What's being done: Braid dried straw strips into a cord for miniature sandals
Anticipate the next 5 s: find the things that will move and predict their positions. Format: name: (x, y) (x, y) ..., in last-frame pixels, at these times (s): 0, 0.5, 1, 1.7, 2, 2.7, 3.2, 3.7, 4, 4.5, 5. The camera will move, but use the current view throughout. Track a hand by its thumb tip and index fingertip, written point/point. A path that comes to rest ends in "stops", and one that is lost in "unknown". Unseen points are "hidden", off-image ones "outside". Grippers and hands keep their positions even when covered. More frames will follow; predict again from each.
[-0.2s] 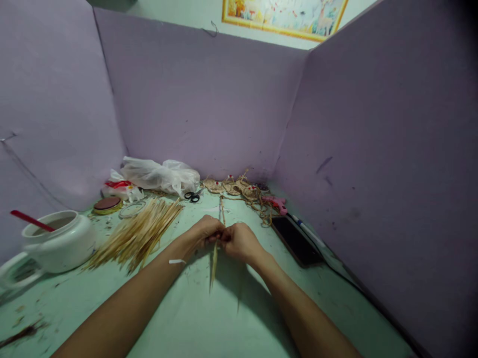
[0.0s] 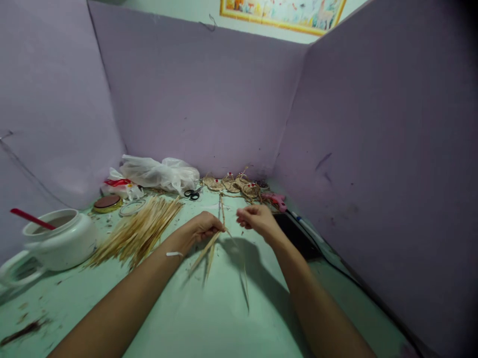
braided straw cord: (223, 224) (223, 222) (223, 225) (222, 228) (220, 230) (218, 234) (219, 225) (219, 214) (222, 224) (220, 224) (223, 231)
left hand: (223, 230)/(218, 231) (225, 225)/(218, 228) (223, 230)/(217, 232) (219, 236)/(216, 238) (219, 235)/(215, 235) (219, 239)/(214, 240) (218, 236)/(218, 239) (223, 242)/(222, 239) (222, 231)/(221, 235) (220, 237)/(218, 238) (223, 237)/(221, 238)
right hand: (235, 216)/(236, 224) (254, 249)/(254, 259) unknown

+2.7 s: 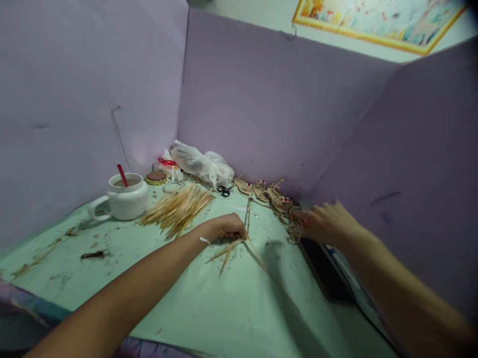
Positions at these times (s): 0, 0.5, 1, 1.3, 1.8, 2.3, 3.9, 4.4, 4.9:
braided straw cord: (247, 231) (250, 222) (252, 212) (253, 222) (251, 223) (252, 230) (253, 225) stops
right hand: (314, 199)/(312, 214) (250, 230)/(250, 236) (253, 234)/(253, 234) (254, 235)/(252, 233) (250, 234)/(246, 235) (279, 243)/(277, 246) (257, 230)/(257, 237) (256, 232)/(258, 236) (252, 235)/(256, 240)

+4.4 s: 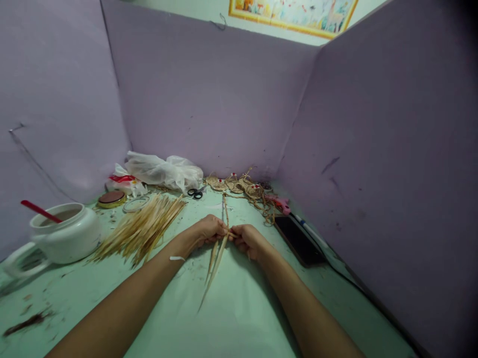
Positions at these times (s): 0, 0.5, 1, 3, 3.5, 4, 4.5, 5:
dried straw strip: hidden hidden hidden hidden (176, 209) (220, 188) (246, 254) (248, 255)

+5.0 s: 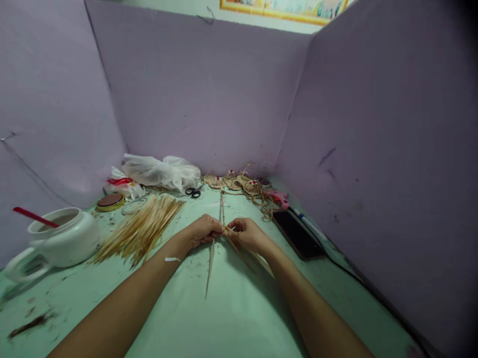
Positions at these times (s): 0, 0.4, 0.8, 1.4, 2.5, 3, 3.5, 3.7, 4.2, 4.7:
braided straw cord: (223, 223) (222, 223) (224, 224) (224, 224) (223, 223) (224, 222) (226, 225) (222, 215) (223, 212) (225, 226)
dried straw strip: (245, 252) (245, 254) (242, 260) (241, 257) (204, 261) (214, 274) (193, 275) (195, 277) (198, 282) (194, 287)
left hand: (223, 231)/(218, 234) (223, 231)/(220, 234) (225, 231)/(222, 235) (225, 233)/(224, 237) (222, 233)/(223, 237) (226, 232)/(222, 240) (218, 235)/(218, 238) (224, 243)/(224, 242) (231, 233)/(226, 238) (228, 238)/(226, 243)

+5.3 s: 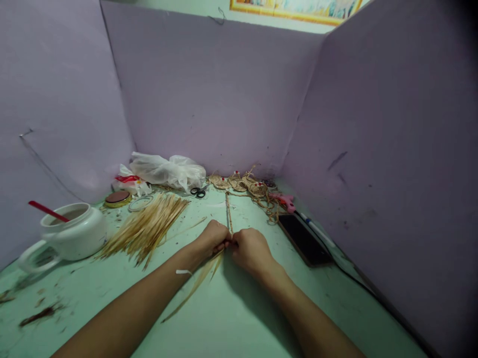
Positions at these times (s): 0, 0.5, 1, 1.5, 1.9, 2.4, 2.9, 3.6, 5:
dried straw strip: (196, 284) (198, 282) (188, 272) (239, 299) (257, 293) (260, 273) (260, 274) (263, 287) (267, 287)
left hand: (230, 241)/(230, 243) (232, 238)/(230, 240) (229, 241)/(227, 245) (233, 249)/(233, 256) (228, 233)/(231, 237) (229, 242)/(226, 239) (230, 240)/(227, 241) (216, 236)/(216, 239) (174, 203)/(176, 203)
right hand: (233, 244)/(232, 247) (236, 233)/(235, 237) (235, 240)/(236, 241) (237, 239)/(237, 238) (233, 237)/(235, 237) (236, 242)/(236, 243) (234, 233)/(235, 239) (234, 241)/(234, 241) (232, 241)/(232, 243)

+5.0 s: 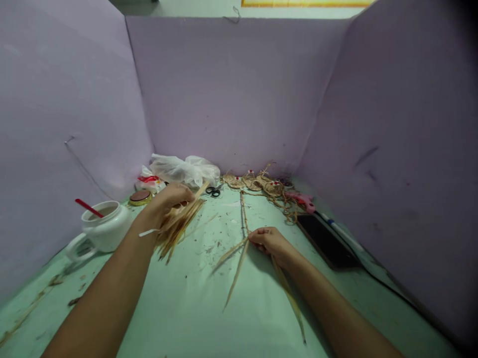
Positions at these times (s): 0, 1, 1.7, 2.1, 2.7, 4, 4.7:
dried straw strip: (183, 207) (218, 254) (218, 250) (218, 257) (238, 266) (288, 296) (278, 297)
left hand: (192, 201)/(193, 201) (237, 242)/(240, 243) (243, 239)/(242, 239) (248, 237)/(236, 239) (249, 238)/(239, 239) (251, 239)/(246, 240) (247, 242)/(242, 238)

